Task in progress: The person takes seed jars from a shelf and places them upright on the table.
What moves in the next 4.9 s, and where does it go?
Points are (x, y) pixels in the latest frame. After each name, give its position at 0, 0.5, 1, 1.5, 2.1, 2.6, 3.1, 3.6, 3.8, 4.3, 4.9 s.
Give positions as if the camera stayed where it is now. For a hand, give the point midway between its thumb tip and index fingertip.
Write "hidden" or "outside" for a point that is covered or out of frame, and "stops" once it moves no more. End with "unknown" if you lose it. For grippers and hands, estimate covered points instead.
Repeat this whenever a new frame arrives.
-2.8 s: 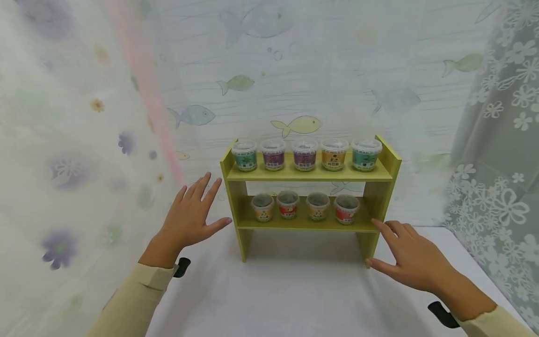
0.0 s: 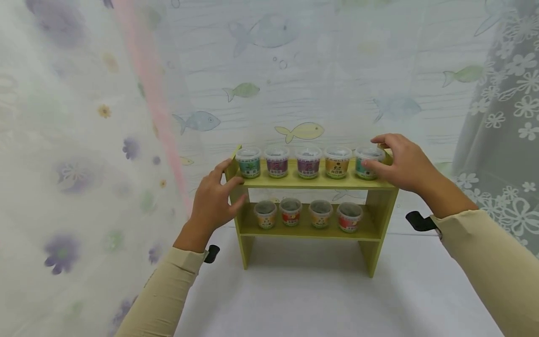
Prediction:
teal-label seed jar: (367, 163) (368, 163) (369, 164) (370, 164) (371, 166) (372, 168) (372, 168) (371, 172) (368, 176) (346, 203) (325, 229)
right hand: (364, 153) (363, 152) (363, 155) (364, 154) (366, 157) (365, 159) (366, 158) (365, 164) (362, 169) (340, 199) (319, 226)

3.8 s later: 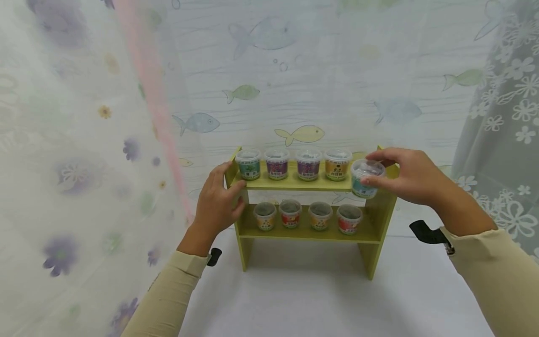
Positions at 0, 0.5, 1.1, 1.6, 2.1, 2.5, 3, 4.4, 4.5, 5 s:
teal-label seed jar: (366, 179) (345, 205) (324, 230) (306, 251) (293, 268) (285, 276) (269, 290) (254, 297) stops
right hand: (361, 171) (339, 201) (318, 227) (300, 250) (286, 266) (278, 276) (263, 288) (247, 295) stops

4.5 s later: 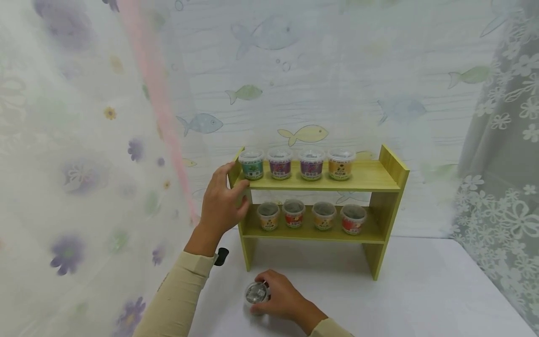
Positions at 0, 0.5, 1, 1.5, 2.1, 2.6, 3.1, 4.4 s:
right hand: (251, 294) (250, 294) (249, 292) (248, 292) (248, 292) (251, 285) (256, 274) (279, 229)

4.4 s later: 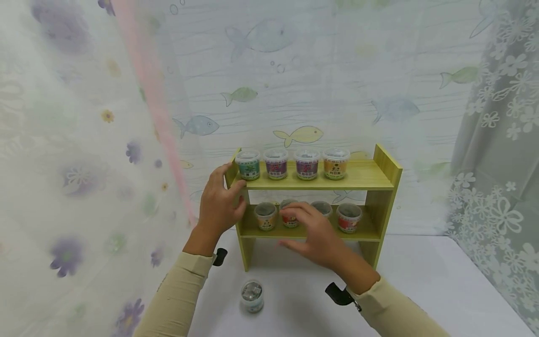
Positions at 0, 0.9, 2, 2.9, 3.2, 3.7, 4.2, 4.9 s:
orange-label seed jar: (336, 164) (336, 164) (336, 164) (337, 164) (338, 165) (339, 167) (340, 169) (340, 175)
right hand: (276, 228) (316, 173) (337, 151) (329, 152) (330, 153) (332, 155) (333, 158) (334, 163)

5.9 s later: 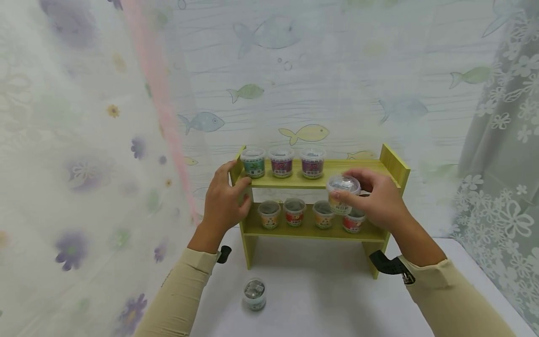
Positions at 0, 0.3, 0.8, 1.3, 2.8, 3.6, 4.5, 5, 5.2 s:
orange-label seed jar: (343, 194) (334, 209) (320, 234) (299, 272) (280, 294) stops
right hand: (335, 185) (323, 201) (312, 230) (294, 267) (274, 289) (274, 290) (273, 289) (275, 277) (277, 271)

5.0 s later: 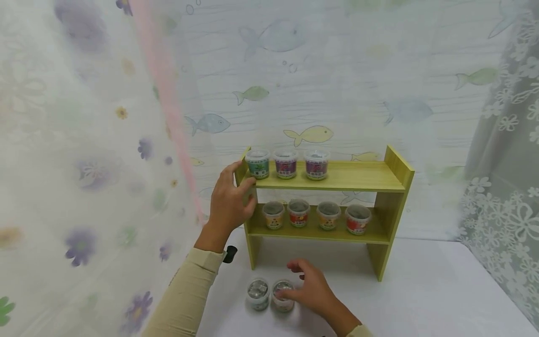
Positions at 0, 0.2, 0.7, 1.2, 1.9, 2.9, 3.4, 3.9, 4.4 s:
right hand: (279, 277) (281, 272) (284, 256) (286, 244) (292, 227) (307, 177) (317, 156) stops

